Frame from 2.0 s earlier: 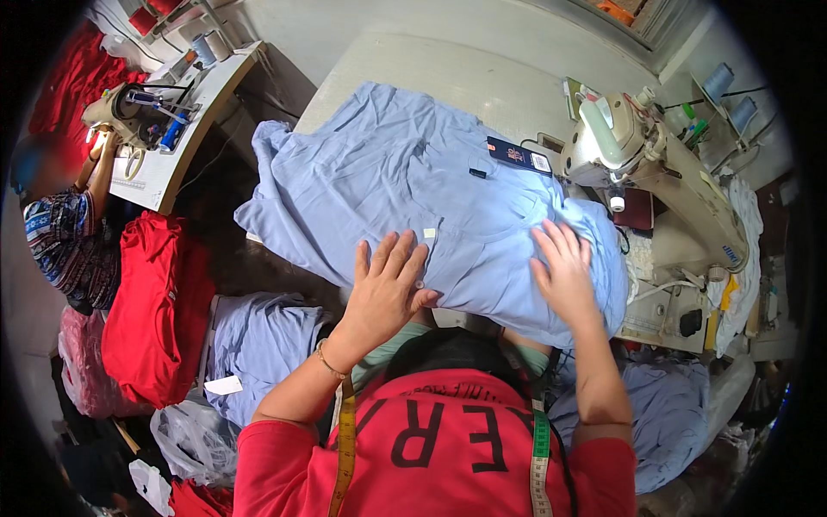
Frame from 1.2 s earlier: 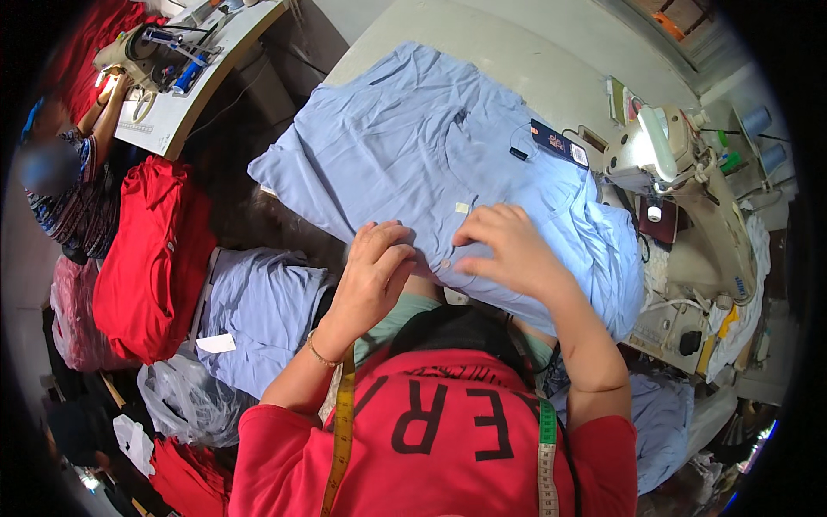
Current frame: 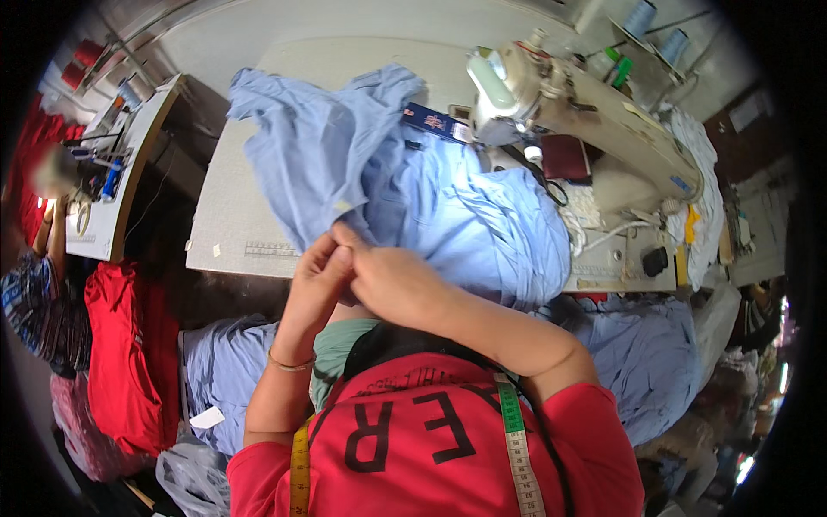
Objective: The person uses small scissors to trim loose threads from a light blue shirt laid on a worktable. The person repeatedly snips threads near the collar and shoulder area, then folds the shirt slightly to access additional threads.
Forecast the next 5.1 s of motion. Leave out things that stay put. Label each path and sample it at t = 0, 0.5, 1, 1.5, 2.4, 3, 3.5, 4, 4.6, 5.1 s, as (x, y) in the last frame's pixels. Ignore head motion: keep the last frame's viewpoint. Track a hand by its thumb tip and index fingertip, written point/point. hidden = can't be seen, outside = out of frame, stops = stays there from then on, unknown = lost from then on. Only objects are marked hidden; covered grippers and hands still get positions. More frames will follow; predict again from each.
light blue shirt: (394, 187) (368, 194) (307, 180) stops
small dark thread snips: hidden (550, 232) (531, 219) (430, 218) (410, 216) (415, 219) (405, 215) stops
left hand: (346, 249)/(358, 242) (172, 108)/(189, 94) (381, 211)/(379, 209) (386, 210)/(386, 218) (384, 208)/(386, 222) (381, 209)/(375, 225) (383, 213)/(376, 229) (382, 210)/(379, 223) (383, 207)/(377, 223) (383, 209)/(372, 225)
right hand: (358, 273)/(344, 225) (402, 250)/(399, 203) (549, 234)/(541, 210) (441, 228)/(436, 214) (421, 230)/(425, 217) (407, 232)/(408, 227) (411, 224)/(417, 214) stops

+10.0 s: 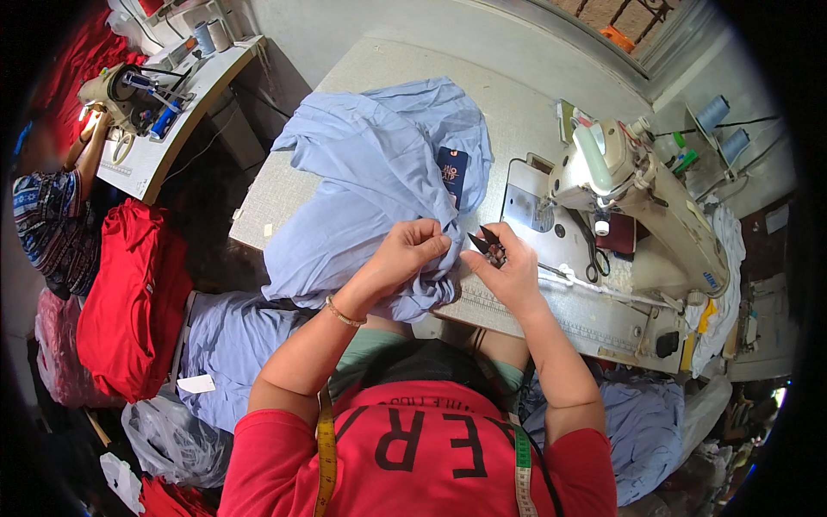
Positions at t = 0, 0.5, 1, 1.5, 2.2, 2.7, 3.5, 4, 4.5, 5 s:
small dark thread snips: (490, 246) (487, 262) (489, 241) (486, 239) (476, 243) (473, 243) stops

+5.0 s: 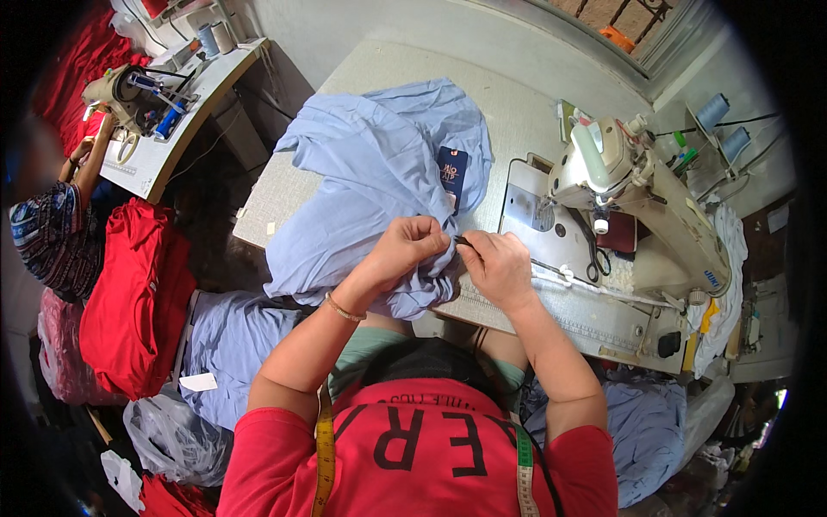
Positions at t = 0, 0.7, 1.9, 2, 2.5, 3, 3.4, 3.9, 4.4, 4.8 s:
small dark thread snips: (469, 244) (470, 244) (490, 238) (494, 235) (485, 246) (480, 244) (482, 244) (492, 242) (486, 247) (477, 246)
left hand: (448, 239)/(439, 249) (447, 239)/(437, 248) (450, 240)/(445, 246) (446, 232)/(446, 233) (443, 220)/(452, 214) (443, 221)/(450, 216) (447, 230)/(451, 217) (456, 241)/(455, 220) stops
right hand: (460, 248)/(468, 240) (461, 248)/(471, 241) (478, 238)/(486, 230) (482, 237)/(486, 226) (478, 253)/(480, 238) (480, 253)/(484, 242) (475, 249)/(478, 238) (483, 248)/(486, 237) (482, 253)/(486, 243) (477, 256)/(482, 246)

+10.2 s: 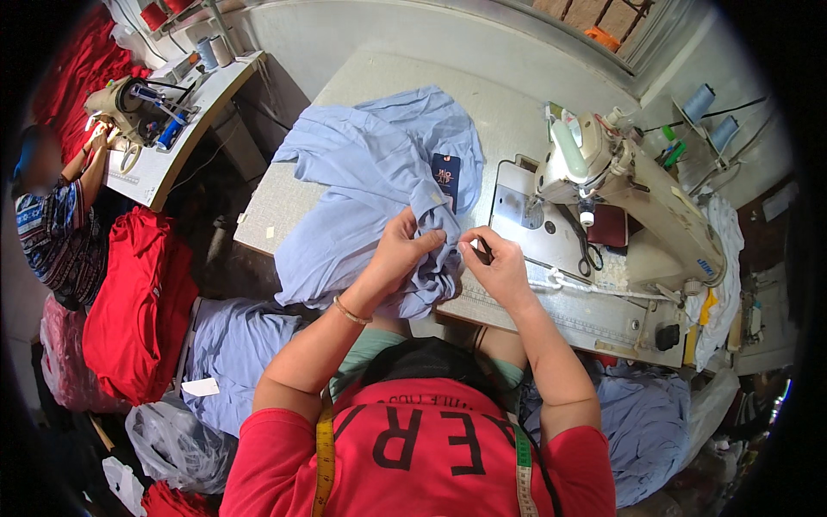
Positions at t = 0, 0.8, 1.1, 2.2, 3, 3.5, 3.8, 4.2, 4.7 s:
small dark thread snips: (482, 247) (479, 245) (474, 245) (468, 244) (473, 246) (508, 236) (504, 242) (466, 243) (503, 235)
right hand: (462, 249)/(469, 242) (465, 247)/(476, 237) (463, 248)/(473, 238) (459, 250)/(468, 248) (460, 244)/(466, 241) (486, 229)/(491, 236) (486, 236)/(488, 232) (455, 242)/(461, 237) (486, 232)/(497, 231)

